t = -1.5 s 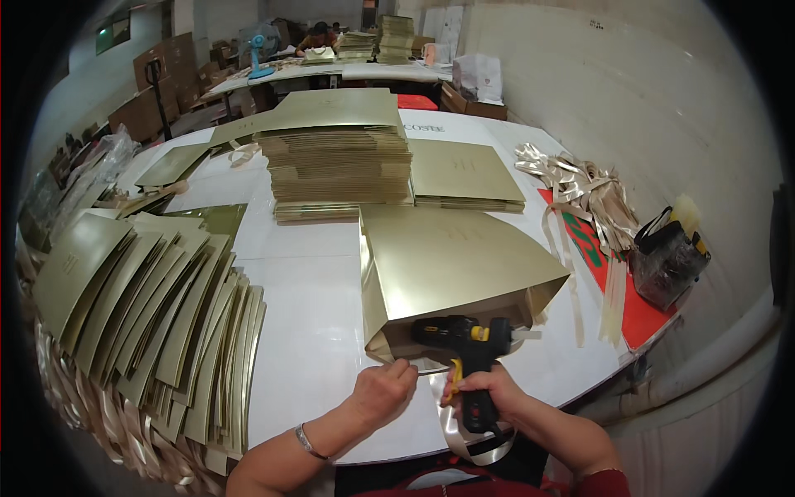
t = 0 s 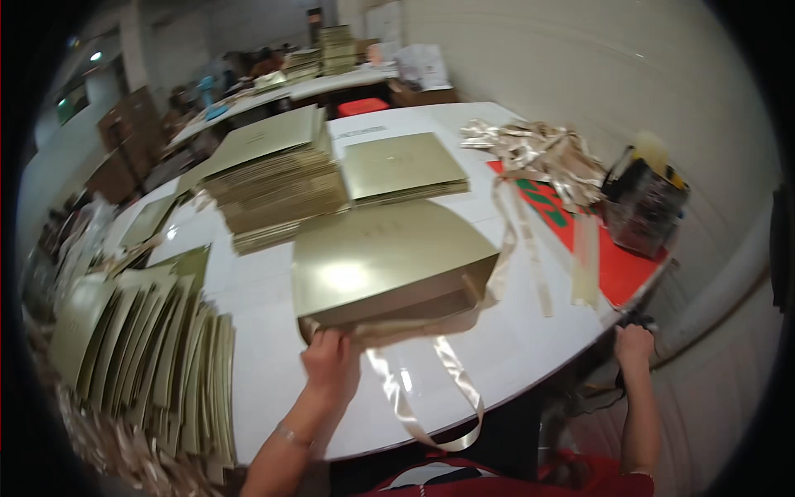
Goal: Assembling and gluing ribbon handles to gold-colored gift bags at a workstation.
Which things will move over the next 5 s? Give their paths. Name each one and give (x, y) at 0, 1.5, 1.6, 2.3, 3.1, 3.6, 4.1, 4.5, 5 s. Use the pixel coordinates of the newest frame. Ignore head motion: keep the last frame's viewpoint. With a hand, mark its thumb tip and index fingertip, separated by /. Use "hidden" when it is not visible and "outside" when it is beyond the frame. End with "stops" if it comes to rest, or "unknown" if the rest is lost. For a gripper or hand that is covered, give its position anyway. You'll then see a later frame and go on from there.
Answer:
gold gift bag: (391, 267) (379, 267) (392, 264) (405, 263) (378, 334) (353, 265) (375, 297) (368, 297) (368, 297)
champagne satin ribbon: (435, 416) (421, 426) (429, 428) (402, 404) (409, 406) (378, 410) (351, 269) stops
champagne satin ribbon: hidden hidden hidden hidden hidden hidden (517, 234) (523, 246) (462, 365)
left hand: (353, 337)/(350, 336) (362, 355)/(336, 340) (365, 357)/(339, 346) (394, 381)/(382, 375) (313, 427)/(312, 409) (304, 394)/(305, 392) (327, 292)/(324, 276) (428, 414)/(434, 402) (367, 437)/(375, 445)
right hand: (607, 336)/(619, 340) (376, 310)/(368, 306) (351, 332)/(349, 319) (373, 285)/(385, 276) (477, 383)/(461, 355) (464, 350)/(467, 353) (508, 244)/(510, 245) (523, 259)/(518, 260) (525, 291)/(515, 291)

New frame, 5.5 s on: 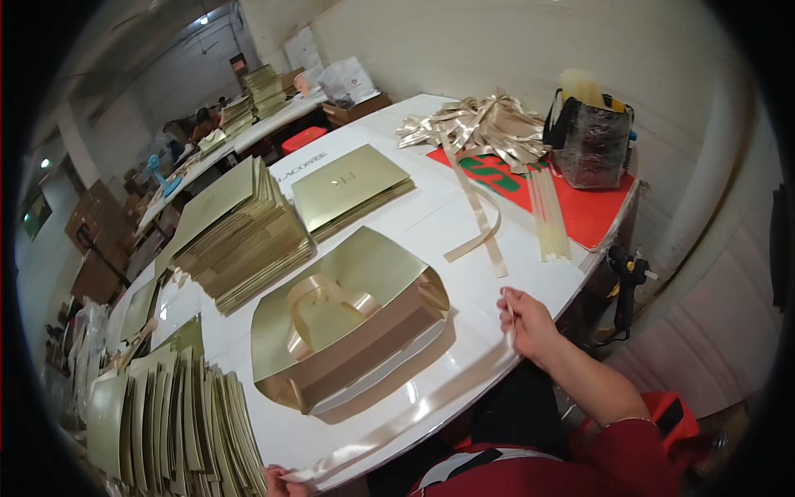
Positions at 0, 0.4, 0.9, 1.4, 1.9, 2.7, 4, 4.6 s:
gold gift bag: (348, 317) (348, 317) (352, 300) (356, 298) (356, 305) (322, 308) (315, 308) (327, 310)
champagne satin ribbon: (317, 294) (317, 294) (322, 287) (326, 286) (329, 289) (347, 262) stops
champagne satin ribbon: (410, 416) (421, 455) (443, 423) (430, 443) (416, 448) (401, 367) (386, 470) (404, 467)
left hand: (278, 472)/(282, 465) (400, 399)/(388, 383) (389, 317)/(391, 319) (392, 316)/(395, 322) (398, 333)/(398, 327) (395, 351)/(372, 325) (322, 369)/(336, 374) (337, 375)/(349, 384)
right hand: (507, 292)/(499, 295) (459, 461)/(448, 460) (418, 334)/(417, 339) (409, 330)/(412, 341) (404, 344)/(410, 355) (413, 339)/(414, 335) (318, 349)/(328, 337) (342, 368)/(339, 368)

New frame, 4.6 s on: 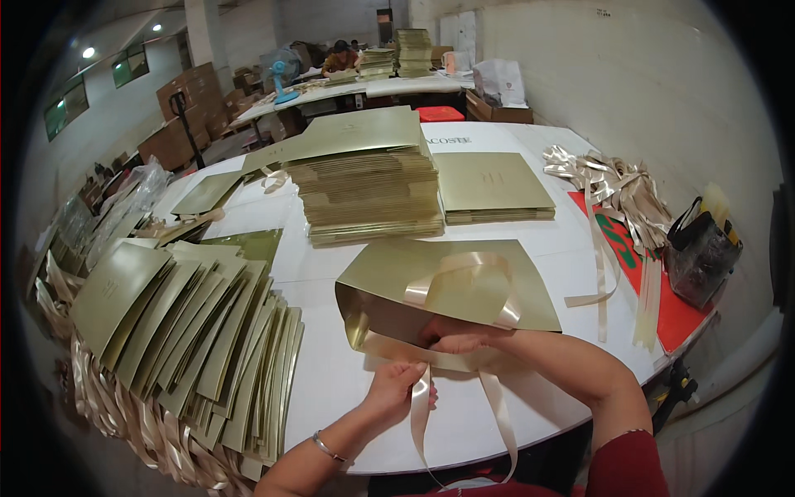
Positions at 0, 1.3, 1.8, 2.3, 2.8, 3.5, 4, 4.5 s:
gold gift bag: (445, 296) (466, 290) (455, 283) (460, 281) (458, 279) (459, 287) stops
champagne satin ribbon: (470, 265) (470, 265) (470, 265) (470, 265) (470, 265) (470, 265) (495, 251) (520, 264)
champagne satin ribbon: (466, 482) (480, 461) (480, 461) (480, 461) (490, 450) (478, 472) stops
left hand: (421, 362)/(427, 377) (405, 380)/(409, 377) (414, 375)/(416, 368) (417, 374)/(416, 368) (442, 370)/(449, 353) (462, 385)/(458, 370) (409, 370)/(410, 366) (470, 379)/(470, 375)
right hand: (433, 360)/(423, 356) (548, 344)/(540, 337) (471, 364)/(461, 344) (440, 347)/(435, 342) (517, 386)/(515, 375) (504, 373)/(506, 345) (507, 230)/(503, 232) (691, 387)/(705, 379)

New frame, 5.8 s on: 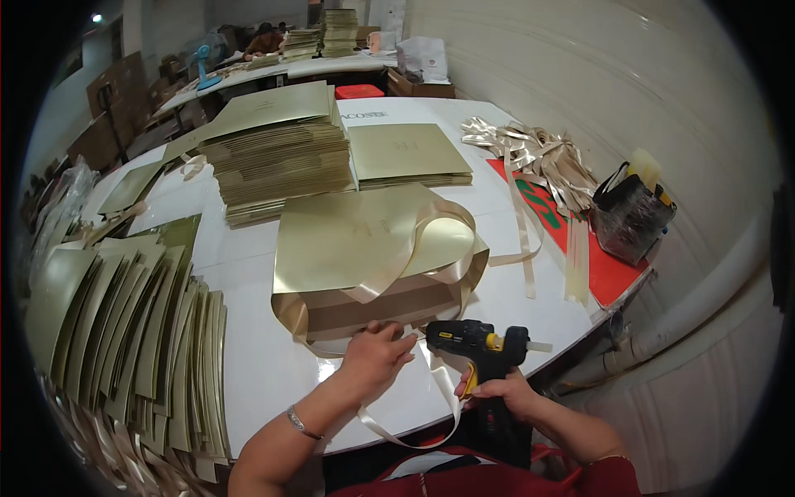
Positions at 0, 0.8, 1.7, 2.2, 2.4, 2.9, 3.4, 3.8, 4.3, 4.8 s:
gold gift bag: (375, 258) (377, 257) (369, 257) (372, 250) (369, 254) (376, 259) (370, 257) (359, 254) (366, 257) (351, 253)
black and yellow glue gun: (484, 352) (472, 349) (414, 355) (381, 339) (446, 330) (543, 333) (624, 343) (624, 347) (623, 328) (628, 332)
champagne satin ribbon: (432, 217) (432, 217) (432, 217) (432, 217) (432, 217) (432, 217) (436, 236) (421, 239) (432, 238) (419, 280)
champagne satin ribbon: (422, 442) (422, 442) (422, 442) (422, 442) (422, 442) (422, 442) (422, 442) (422, 442) (422, 442) (387, 434)
left hand: (409, 357)/(413, 340) (327, 360)/(331, 357) (343, 359)/(339, 357) (353, 365)/(343, 367) (352, 365)/(343, 368) (344, 361)/(334, 362) (309, 342)/(305, 340) (289, 341)/(290, 342) (309, 330)/(307, 333) (304, 295)/(303, 284)
right hand: (477, 393)/(468, 376) (473, 394)/(458, 375) (444, 397)/(424, 383) (401, 369)/(391, 363) (460, 359)/(454, 355) (540, 374)/(522, 353) (616, 343)/(613, 349) (602, 358)/(606, 349) (616, 340)/(624, 340) (418, 307)/(413, 292)

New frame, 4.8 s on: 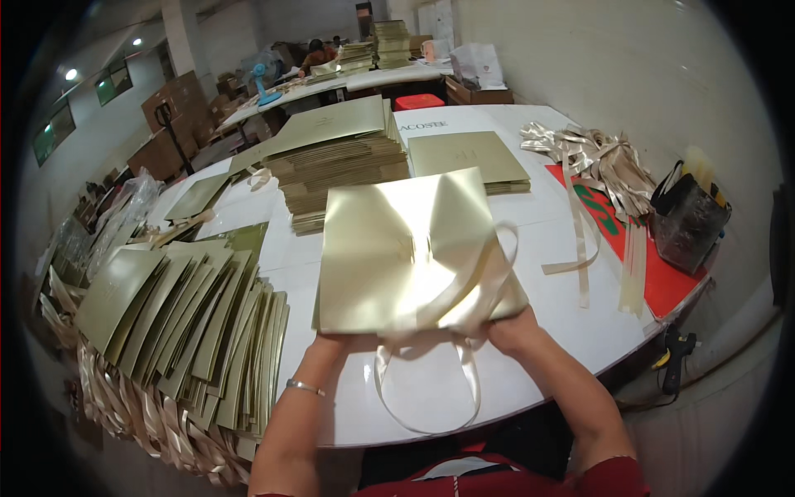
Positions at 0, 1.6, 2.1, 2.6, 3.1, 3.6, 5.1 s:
gold gift bag: (416, 258) (439, 262) (434, 267) (449, 270) (447, 268) (481, 284) (444, 264)
champagne satin ribbon: (478, 286) (436, 395) (426, 369) (423, 387) (416, 381) (469, 262) (443, 258)
champagne satin ribbon: (429, 429) (414, 447) (414, 446) (437, 460) (425, 465) (420, 450) (420, 450)
left hand: (370, 296)/(371, 286) (403, 290)/(403, 284) (418, 318)/(419, 313) (439, 307)/(439, 305) (432, 289)/(431, 291) (396, 310)/(412, 300) (361, 300)/(358, 286)
right hand: (475, 312)/(473, 298) (489, 338)/(492, 342) (387, 326)/(389, 315) (469, 329)/(466, 316) (446, 334)/(441, 320) (485, 271)/(462, 262) (400, 342)/(404, 345)

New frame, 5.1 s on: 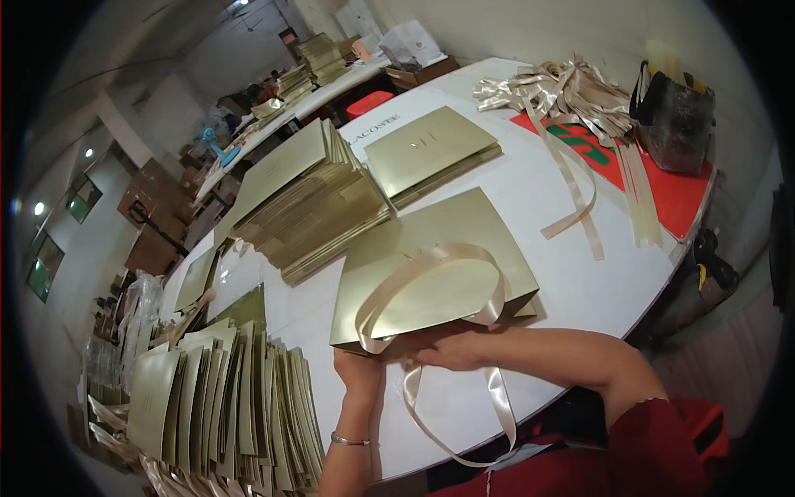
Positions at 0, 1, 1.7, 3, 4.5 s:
gold gift bag: (432, 271) (167, 373) (163, 385) (151, 400) (151, 400)
gold gift bag: (429, 149) (429, 149) (423, 147) (468, 277) (438, 262)
champagne satin ribbon: (588, 201) (588, 201) (588, 201) (588, 201) (584, 275)
left hand: (366, 334)/(358, 322) (201, 449)/(195, 441) (206, 434)/(183, 426) (450, 302)/(448, 301) (529, 376)/(530, 360)
right hand: (419, 361)/(427, 360) (343, 419)/(335, 417) (423, 157)/(420, 147) (493, 380)/(485, 376) (536, 374)/(522, 363)

